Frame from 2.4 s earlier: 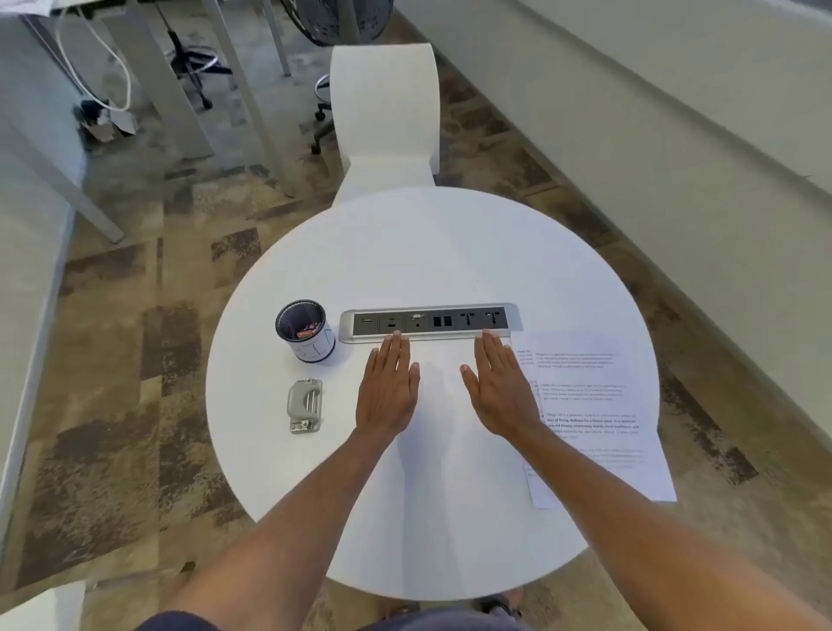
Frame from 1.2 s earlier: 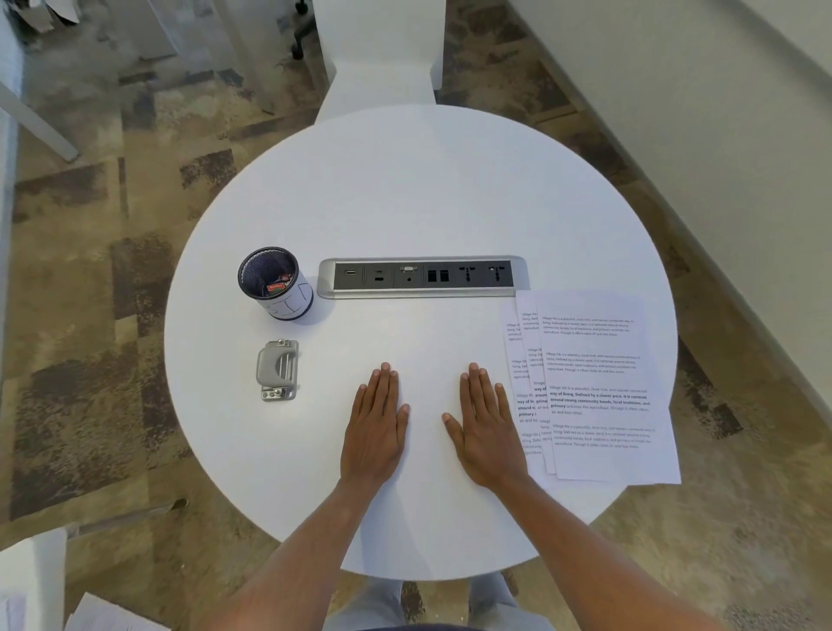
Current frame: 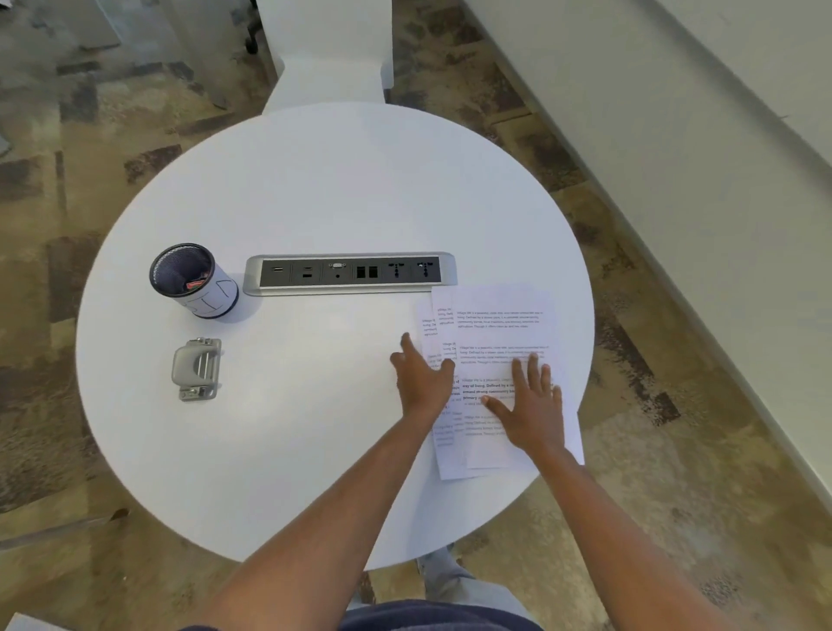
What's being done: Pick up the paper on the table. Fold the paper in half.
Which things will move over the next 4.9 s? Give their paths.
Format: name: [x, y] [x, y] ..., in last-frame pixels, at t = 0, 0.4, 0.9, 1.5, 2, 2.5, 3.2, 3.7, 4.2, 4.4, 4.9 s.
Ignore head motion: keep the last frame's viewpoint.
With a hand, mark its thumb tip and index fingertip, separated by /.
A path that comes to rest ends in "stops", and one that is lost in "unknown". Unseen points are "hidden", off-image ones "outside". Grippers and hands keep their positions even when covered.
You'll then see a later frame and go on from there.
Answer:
stack of printed paper sheets: [498, 380] [482, 390] [470, 362] [424, 304] [411, 306] [430, 373] [385, 343] [405, 335] [405, 318] [398, 327] [402, 329]
left hand: [447, 359]/[407, 335] [460, 370]/[446, 353] [455, 353]/[446, 334] [392, 323]/[388, 286] [363, 335]/[365, 312] [356, 357]/[361, 336] [323, 306]/[316, 324] [295, 367]/[309, 335] [309, 336]/[308, 320] [311, 346]/[313, 325] [308, 345]/[309, 330]
right hand: [485, 396]/[520, 359] [461, 404]/[487, 365] [507, 380]/[500, 360] [448, 326]/[447, 296] [436, 338]/[430, 316] [465, 357]/[459, 355] [482, 314]/[490, 281] [496, 316]/[485, 315] [487, 319]/[481, 296] [481, 333]/[474, 310] [482, 337]/[479, 320]

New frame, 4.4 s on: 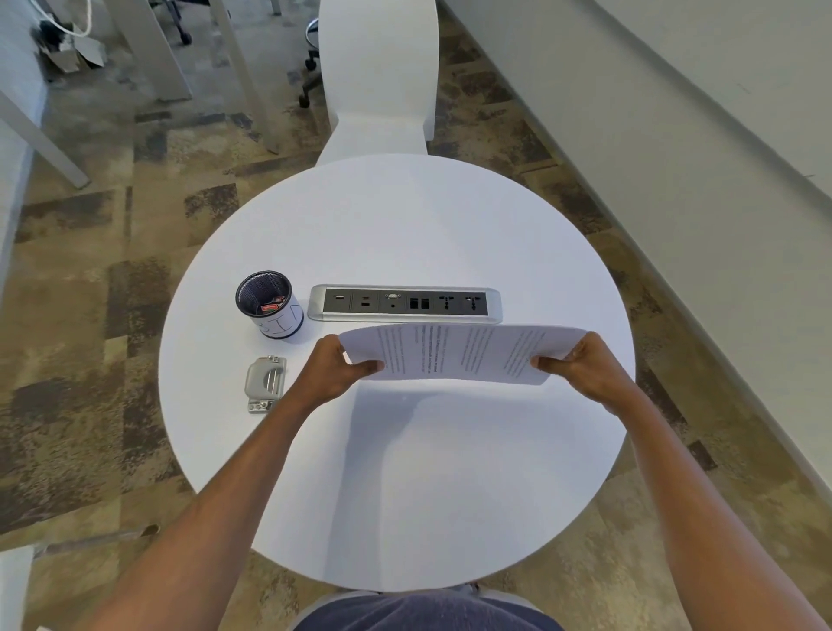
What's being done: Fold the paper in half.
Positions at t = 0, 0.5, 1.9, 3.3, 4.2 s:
stack of printed paper sheets: [458, 353] [459, 356] [492, 328] [469, 338] [473, 351]
left hand: [379, 366]/[384, 346] [374, 365]/[377, 351] [415, 345]/[408, 310] [417, 351]/[416, 328] [415, 352]/[426, 325]
right hand: [535, 362]/[530, 340] [534, 367]/[531, 351] [523, 339]/[517, 324] [516, 361]/[510, 332] [550, 334]/[551, 337]

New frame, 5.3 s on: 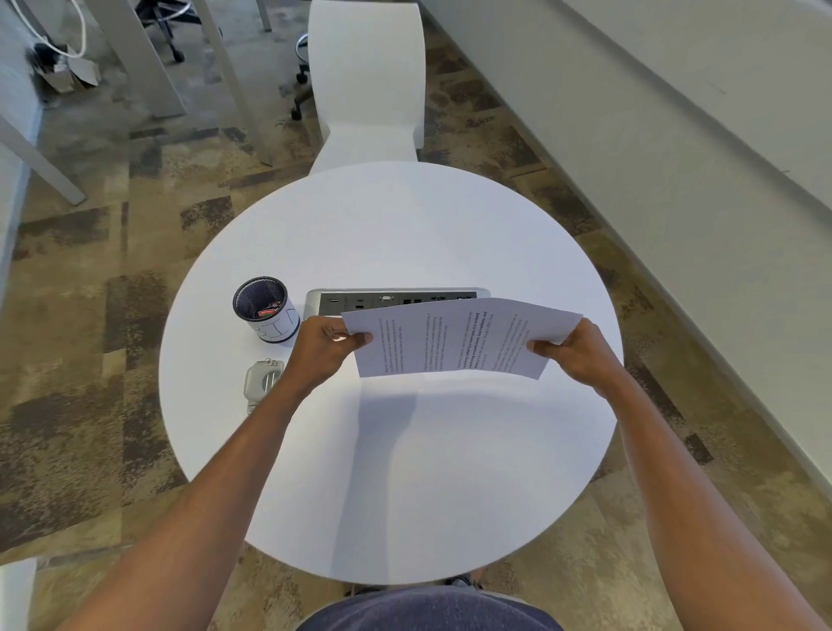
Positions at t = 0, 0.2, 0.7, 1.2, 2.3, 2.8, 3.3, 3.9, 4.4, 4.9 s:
stack of printed paper sheets: [455, 338] [454, 338] [452, 340] [453, 349] [456, 320] [459, 319] [453, 340] [459, 335] [449, 339] [452, 364]
gray metal hole punch: [261, 383] [261, 383] [261, 383] [261, 383] [261, 383] [261, 383] [261, 383] [261, 383] [261, 383] [245, 393]
left hand: [369, 337]/[374, 322] [369, 342]/[374, 327] [367, 345]/[371, 328] [376, 348]/[383, 339] [398, 326]/[401, 308] [400, 313]/[403, 301] [394, 328]/[400, 317] [401, 320]/[402, 304] [390, 319]/[396, 305] [262, 365]/[270, 366]
right hand: [534, 346]/[534, 323] [529, 354]/[528, 331] [539, 352]/[535, 341] [530, 338]/[542, 307] [508, 324]/[496, 324] [506, 333]/[498, 326] [506, 348]/[498, 339] [512, 345]/[502, 331] [491, 359]/[484, 351] [474, 381]/[469, 378]

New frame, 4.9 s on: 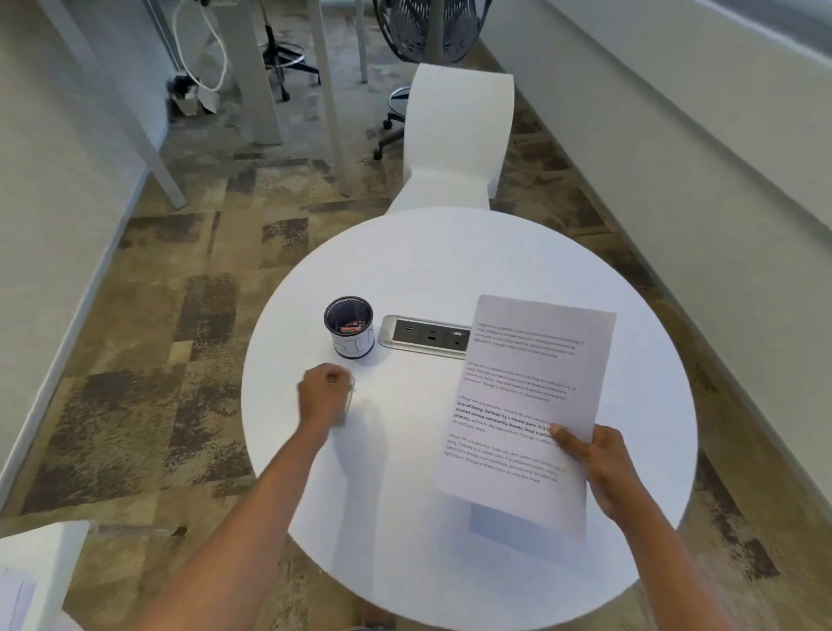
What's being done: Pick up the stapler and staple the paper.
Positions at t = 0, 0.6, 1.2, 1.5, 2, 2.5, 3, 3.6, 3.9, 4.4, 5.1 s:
stack of printed paper sheets: [528, 409] [515, 417] [548, 425] [555, 440] [520, 439] [497, 433] [483, 428] [483, 432] [482, 431] [483, 430] [494, 437]
gray metal hole punch: [341, 399] [329, 397] [408, 399] [430, 412] stops
left hand: [345, 377]/[353, 379] [329, 384]/[332, 391] [406, 387]/[407, 391] [424, 403]/[426, 407] [427, 401]/[413, 399] [427, 409]/[420, 403] [427, 410]/[418, 403] [426, 410]/[394, 416] [423, 412]/[385, 415] [424, 413]/[385, 407] [418, 415]/[418, 408]
right hand: [550, 430]/[544, 426] [536, 439]/[532, 437] [565, 447]/[562, 444] [577, 460]/[574, 456] [543, 452]/[541, 448] [518, 445]/[517, 444] [507, 442]/[506, 440] [504, 444]/[504, 443] [503, 442]/[502, 441] [503, 441]/[503, 438] [515, 451]/[515, 445]

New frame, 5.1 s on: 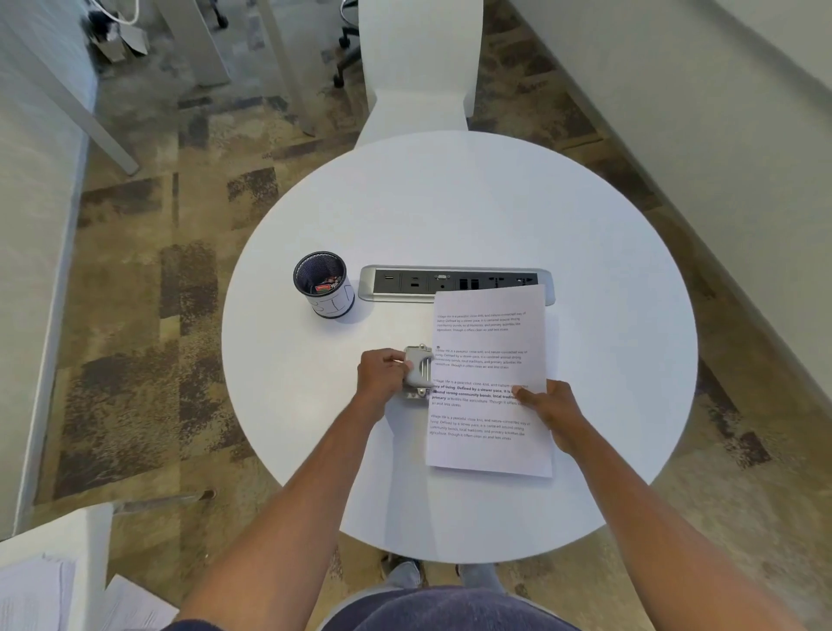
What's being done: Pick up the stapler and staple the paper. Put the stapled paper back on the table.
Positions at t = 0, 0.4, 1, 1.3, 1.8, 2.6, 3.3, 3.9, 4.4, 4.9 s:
stack of printed paper sheets: [489, 380] [498, 374] [503, 376] [507, 370] [511, 356] [534, 291] [544, 318] [537, 331] [583, 336] [595, 416]
gray metal hole punch: [417, 371] [355, 362] [325, 361] stops
left hand: [408, 368]/[407, 362] [341, 359]/[340, 350] [315, 356]/[313, 348] [315, 357]/[314, 352] [310, 358]/[311, 352] [473, 311]/[474, 298] [491, 323]/[492, 310] [486, 326]/[489, 316] [532, 317]/[530, 317] [536, 388]/[539, 386]
right hand: [512, 391]/[511, 385] [519, 387]/[518, 379] [527, 391]/[526, 384] [530, 387]/[527, 380] [535, 372]/[531, 365] [566, 320]/[560, 312] [601, 341]/[593, 325] [591, 354]/[581, 339] [639, 347]/[637, 345] [637, 413]/[641, 418]

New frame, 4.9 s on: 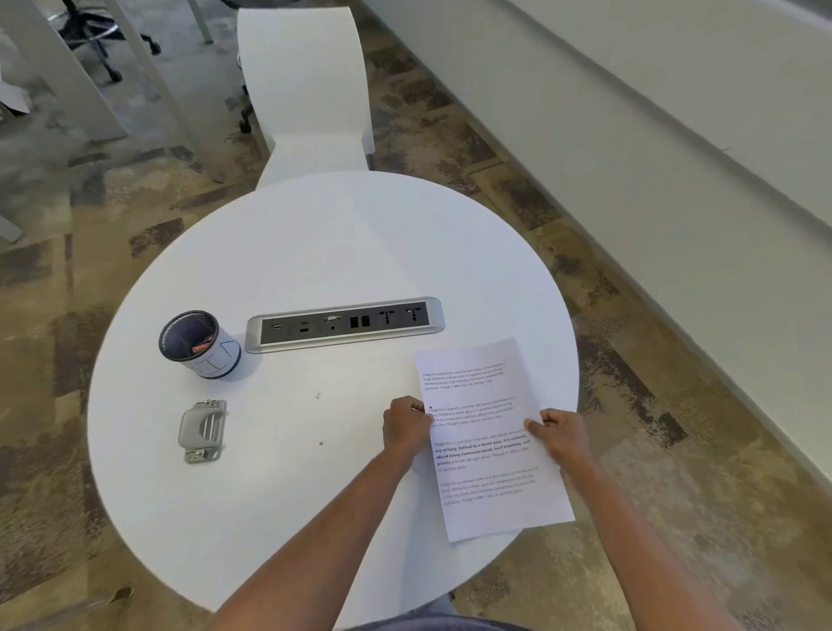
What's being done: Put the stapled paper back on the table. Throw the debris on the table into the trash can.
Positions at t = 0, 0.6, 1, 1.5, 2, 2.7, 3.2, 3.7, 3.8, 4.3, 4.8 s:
stack of printed paper sheets: [489, 436] [495, 414] [494, 414] [482, 406] stops
left hand: [427, 419]/[431, 416] [425, 398]/[432, 396] [422, 398]/[432, 397] [362, 414]/[356, 416] [320, 450]/[318, 440] [305, 451]/[310, 457] [306, 483]/[315, 473] [275, 440]/[285, 437] [246, 413]/[254, 412] [166, 325]/[168, 328] [170, 326]/[167, 332]
right hand: [527, 425]/[528, 431] [532, 407]/[536, 418] [547, 400]/[551, 418] [482, 394]/[478, 401] [339, 404]/[344, 399] [323, 393]/[326, 402] [329, 401]/[326, 401] [332, 391]/[330, 396] [328, 377]/[327, 382] [206, 314]/[199, 319] [186, 316]/[191, 325]

